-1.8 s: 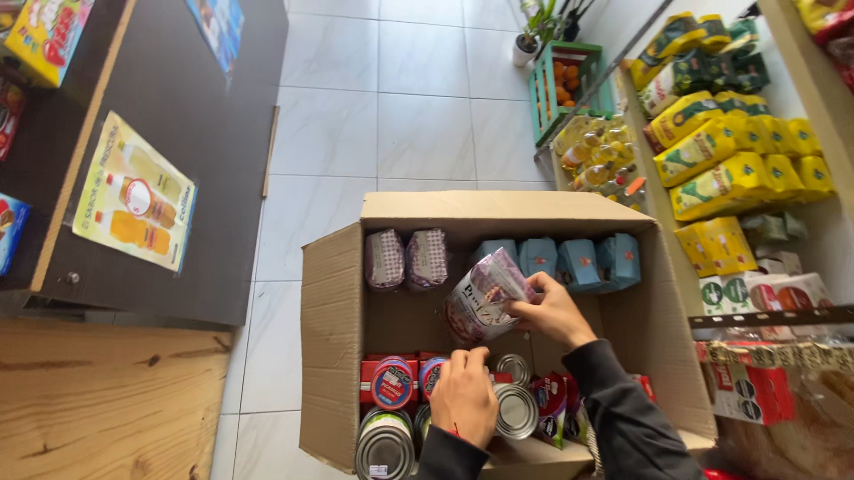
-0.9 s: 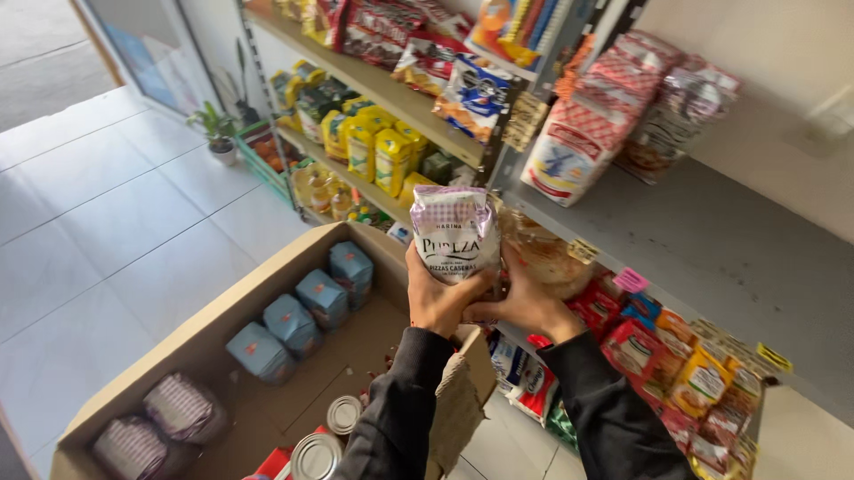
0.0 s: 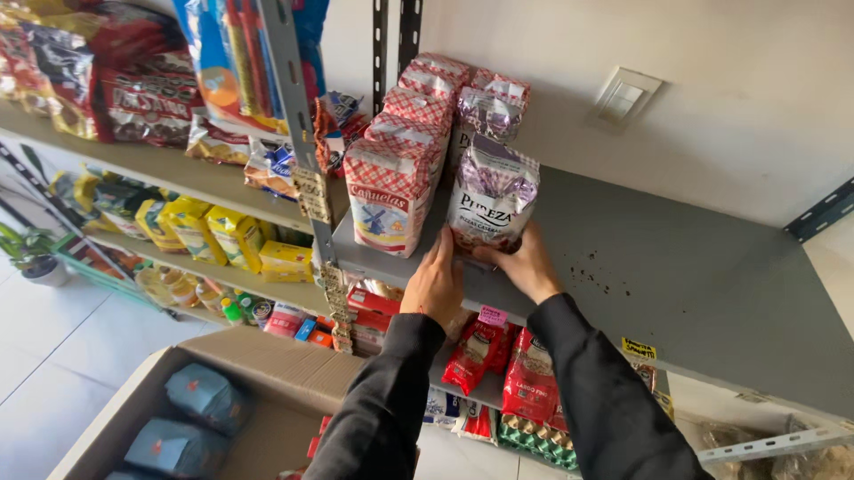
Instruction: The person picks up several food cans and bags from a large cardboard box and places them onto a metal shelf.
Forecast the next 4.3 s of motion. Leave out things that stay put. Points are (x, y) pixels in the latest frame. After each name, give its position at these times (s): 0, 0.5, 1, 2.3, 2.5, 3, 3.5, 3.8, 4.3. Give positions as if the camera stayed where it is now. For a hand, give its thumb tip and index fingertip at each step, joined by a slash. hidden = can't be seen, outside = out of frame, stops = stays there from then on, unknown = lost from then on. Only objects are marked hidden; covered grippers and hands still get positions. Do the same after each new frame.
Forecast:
purple and white Pureza flour bag: (491, 197) (476, 159) (471, 156) hidden hidden hidden hidden (490, 150) (490, 150)
purple and white Pureza flour bag: hidden hidden hidden outside outside outside outside (331, 363) (488, 268)
left hand: (455, 265)/(446, 228) (454, 263)/(453, 255) (450, 262)/(449, 252) outside outside outside outside/(158, 477) (372, 428)/(295, 360) (484, 346)/(437, 264)
right hand: (471, 255)/(503, 208) (462, 204)/(504, 179) (457, 214)/(491, 181) outside outside outside (243, 458)/(231, 416) (318, 407)/(325, 357) (465, 313)/(506, 264)

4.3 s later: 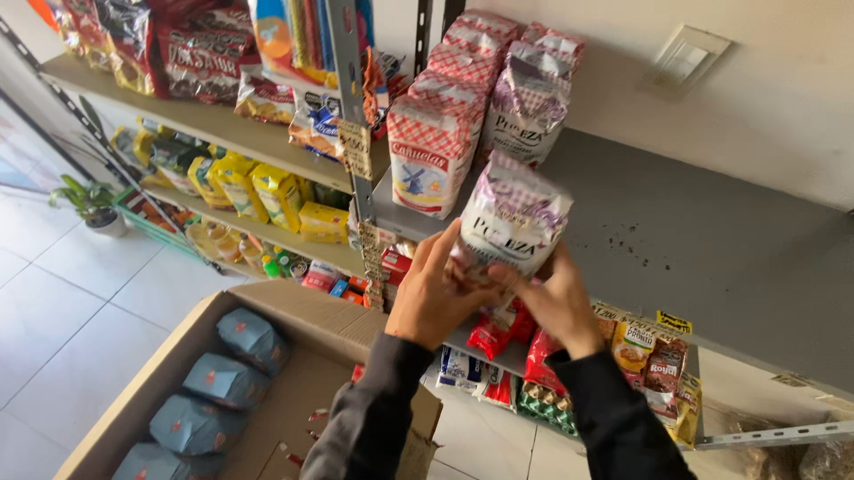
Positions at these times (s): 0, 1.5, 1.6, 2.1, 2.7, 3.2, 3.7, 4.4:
purple and white Pureza flour bag: (510, 224) (519, 153) stops
purple and white Pureza flour bag: outside outside outside outside outside outside (144, 470) (403, 302)
left hand: (501, 300)/(460, 220) (453, 260)/(454, 232) (432, 280)/(430, 242) (178, 426)/(222, 384) outside outside outside (421, 376)/(353, 307)
right hand: (484, 266)/(529, 225) (457, 249)/(469, 212) (426, 260)/(419, 234) outside/(145, 452) outside outside (156, 424)/(144, 425) (391, 350)/(408, 290)

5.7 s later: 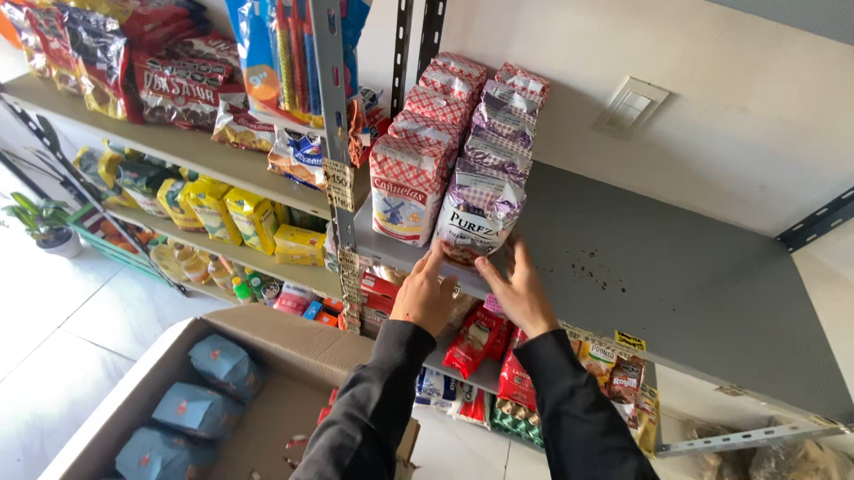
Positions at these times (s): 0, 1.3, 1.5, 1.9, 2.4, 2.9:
purple and white Pureza flour bag: (478, 215) (455, 248) (455, 248) (455, 248) hidden hidden
light blue paper bag: (226, 367) (226, 367) (226, 367) (226, 367) (235, 361) (258, 372)
left hand: (457, 278)/(441, 241) outside outside (216, 459)/(211, 441) (244, 454)/(239, 447) (268, 460)/(255, 453)
right hand: (479, 262)/(514, 234) outside outside (231, 426)/(237, 411) (230, 390)/(251, 351) (259, 395)/(278, 366)

